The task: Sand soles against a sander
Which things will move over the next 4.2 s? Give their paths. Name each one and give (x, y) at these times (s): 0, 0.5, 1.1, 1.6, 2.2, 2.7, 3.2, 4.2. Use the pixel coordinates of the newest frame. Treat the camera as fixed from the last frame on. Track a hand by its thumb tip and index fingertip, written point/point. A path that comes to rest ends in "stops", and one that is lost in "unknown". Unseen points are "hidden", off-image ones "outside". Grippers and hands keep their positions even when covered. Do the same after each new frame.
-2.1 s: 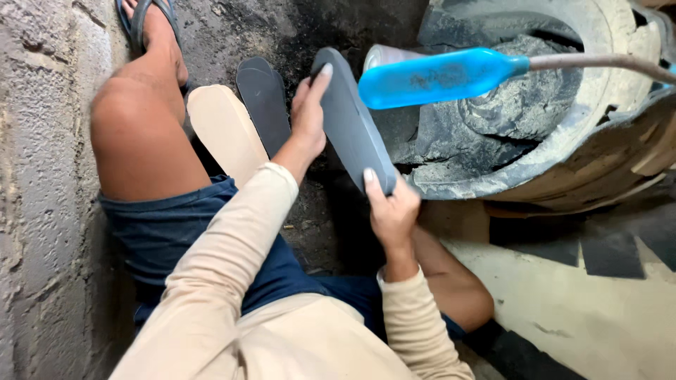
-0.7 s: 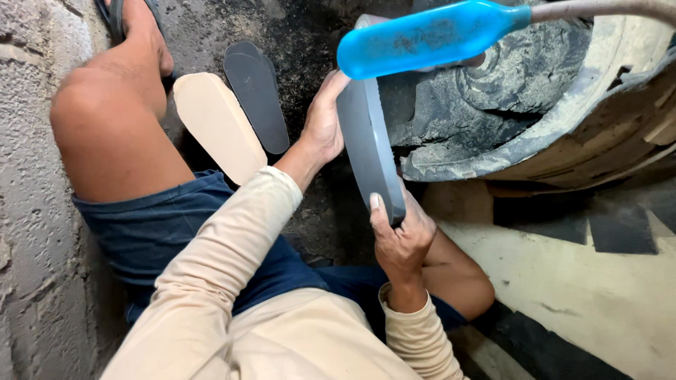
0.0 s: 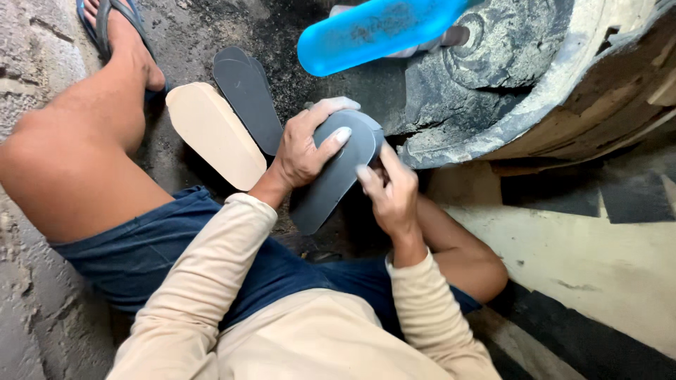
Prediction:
dark gray foam sole stack: (336, 169) (324, 128) (329, 140) (329, 139) (329, 135) (324, 133) (314, 133) (319, 136)
left hand: (350, 130)/(355, 96) (316, 61)/(331, 62) (328, 75)/(342, 84) (326, 70)/(344, 74) (326, 69)/(344, 76) (322, 93)/(302, 101) (304, 86)/(311, 110) (316, 87)/(314, 112)
right hand: (360, 171)/(365, 146) (329, 81)/(354, 110) (346, 92)/(350, 102) (344, 89)/(350, 103) (338, 83)/(347, 101) (348, 112)/(344, 125) (381, 120)/(410, 77) (338, 112)/(346, 105)

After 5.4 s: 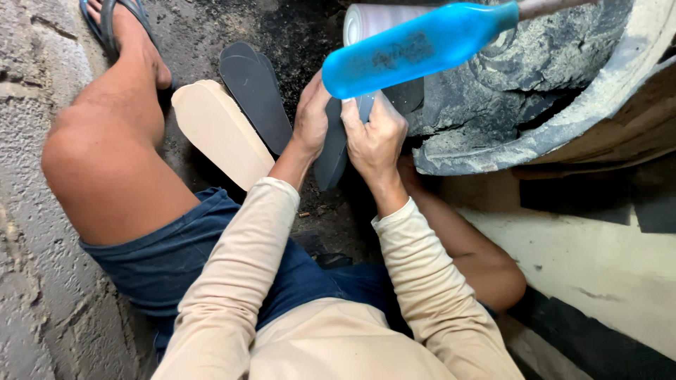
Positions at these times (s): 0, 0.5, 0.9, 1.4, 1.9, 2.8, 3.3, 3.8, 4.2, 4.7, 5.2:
dark gray foam sole stack: (335, 135) (324, 81) (326, 61) (332, 80) (331, 78) (317, 57) (347, 86) (329, 65) (355, 89) (370, 143) (349, 92)
left hand: (337, 75)/(351, 65) (296, 83)/(283, 93) (319, 61)/(331, 90) (328, 69)/(305, 86) (327, 69)/(309, 87) (319, 62)/(280, 50) (339, 86)/(301, 53) (326, 69)/(294, 45) (346, 96)/(309, 57) (361, 144)/(327, 85) (307, 26)/(318, 15)
right hand: (350, 95)/(360, 113) (342, 93)/(350, 103) (334, 68)/(347, 67) (351, 91)/(351, 97) (348, 89)/(352, 96) (348, 102)/(353, 113) (360, 137)/(364, 144) (350, 116)/(357, 128) (367, 152)/(370, 152) (376, 219)/(392, 215) (367, 135)/(377, 151)

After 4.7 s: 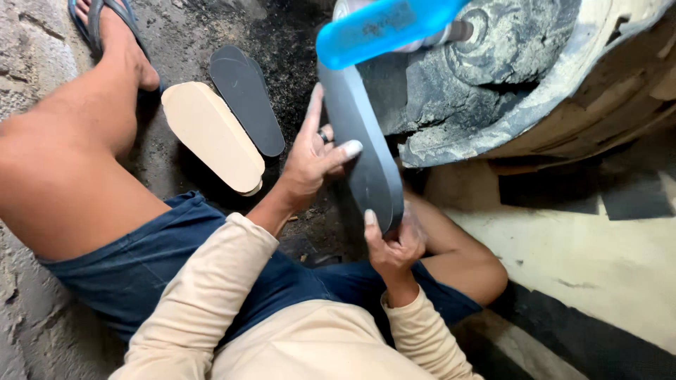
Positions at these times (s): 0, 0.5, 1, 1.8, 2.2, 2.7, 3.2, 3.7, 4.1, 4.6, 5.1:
dark gray foam sole stack: (360, 139) (340, 92) (358, 111) (336, 89) (353, 103) (363, 131) (332, 164) (328, 118) (329, 128) (331, 123) (319, 118)
left hand: (352, 140)/(319, 86) (301, 32)/(310, 23) (325, 46)/(335, 32) (301, 34)/(307, 29) (319, 37)/(328, 26) (332, 65)/(345, 48) (341, 121)/(348, 85) (326, 59)/(341, 60) (330, 78)/(344, 80) (333, 68)/(351, 63) (323, 67)/(337, 75)
right hand: (366, 212)/(382, 208) (358, 130)/(367, 146) (369, 163)/(375, 170) (357, 129)/(367, 150) (368, 149)/(378, 165) (378, 192)/(387, 207) (348, 187)/(354, 163) (330, 85)/(339, 96) (343, 103)/(344, 107) (342, 95)/(344, 96) (334, 92)/(343, 102)

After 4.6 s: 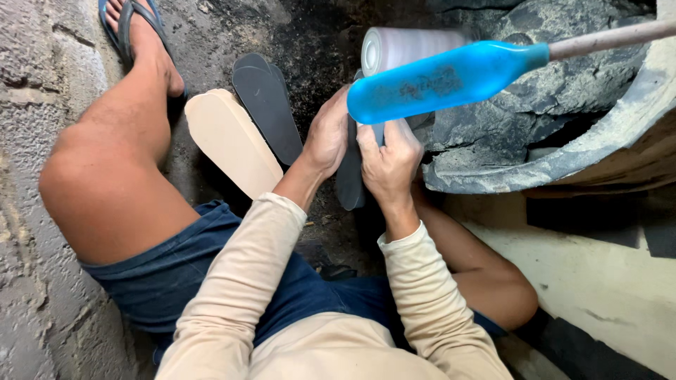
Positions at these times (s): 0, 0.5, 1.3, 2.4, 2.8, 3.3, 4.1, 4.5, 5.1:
dark gray foam sole stack: (353, 146) (340, 139) (344, 132) (352, 130) (345, 125) (327, 89) (337, 78) stops
left hand: (357, 89)/(376, 83) (347, 88)/(361, 95) (354, 102)/(352, 107) (353, 93)/(355, 111) (354, 97)/(344, 101) (324, 90)/(306, 113) (343, 80)/(348, 92) stops
right hand: (365, 120)/(368, 119) (357, 114)/(366, 123) (359, 124)/(364, 133) (366, 113)/(376, 134) (361, 125)/(373, 153) (344, 105)/(356, 124) (361, 109)/(364, 122) stops

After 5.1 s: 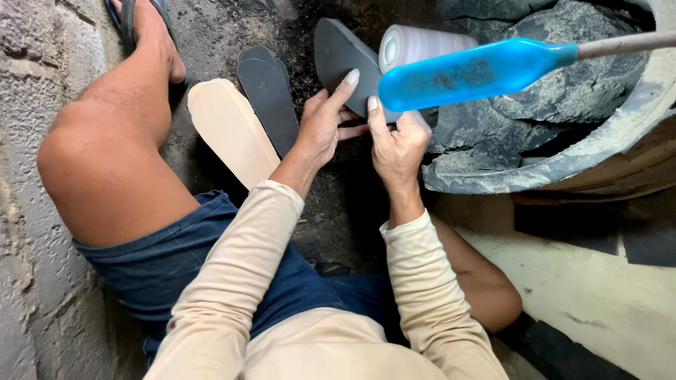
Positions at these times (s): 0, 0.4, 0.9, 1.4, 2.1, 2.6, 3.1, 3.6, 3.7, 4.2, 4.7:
dark gray foam sole stack: (351, 70) (367, 78) (391, 105) (371, 165) (321, 102) (363, 52) (383, 115) (384, 159) (383, 166) (354, 169) (344, 173)
left hand: (357, 73)/(360, 88) (370, 81)/(368, 84) (387, 108)/(381, 100) (353, 136)/(327, 120) (308, 77)/(292, 75) (349, 28)/(355, 17) (361, 52)/(369, 44) (371, 106)/(382, 95) (377, 115)/(386, 94) (366, 134)/(358, 107) (349, 116)/(349, 97)
right hand: (375, 100)/(377, 115) (390, 112)/(384, 124) (404, 149)/(413, 148) (400, 231)/(404, 236) (352, 154)/(345, 156) (374, 105)/(376, 133) (394, 170)/(390, 183) (385, 234)/(393, 225) (376, 243)/(385, 233) (355, 223)/(348, 225) (359, 155)/(357, 152)

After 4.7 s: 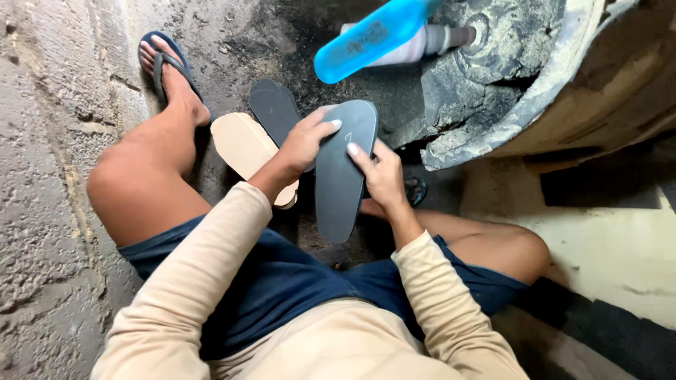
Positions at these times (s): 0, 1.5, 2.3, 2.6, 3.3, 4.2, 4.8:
dark gray foam sole stack: (342, 169) (348, 146) (335, 115) (328, 83) (338, 90) (342, 82) (374, 130)
left hand: (338, 118)/(338, 103) (332, 96)/(340, 79) (323, 96)/(308, 75) (327, 88)/(327, 116) (337, 94)/(318, 105) (334, 72)/(342, 74) (364, 113)/(365, 101)
right hand: (349, 148)/(350, 147) (343, 100)/(356, 109) (359, 109)/(365, 97) (344, 97)/(352, 100) (355, 103)/(358, 97) (359, 119)/(364, 108) (385, 186)/(398, 174)

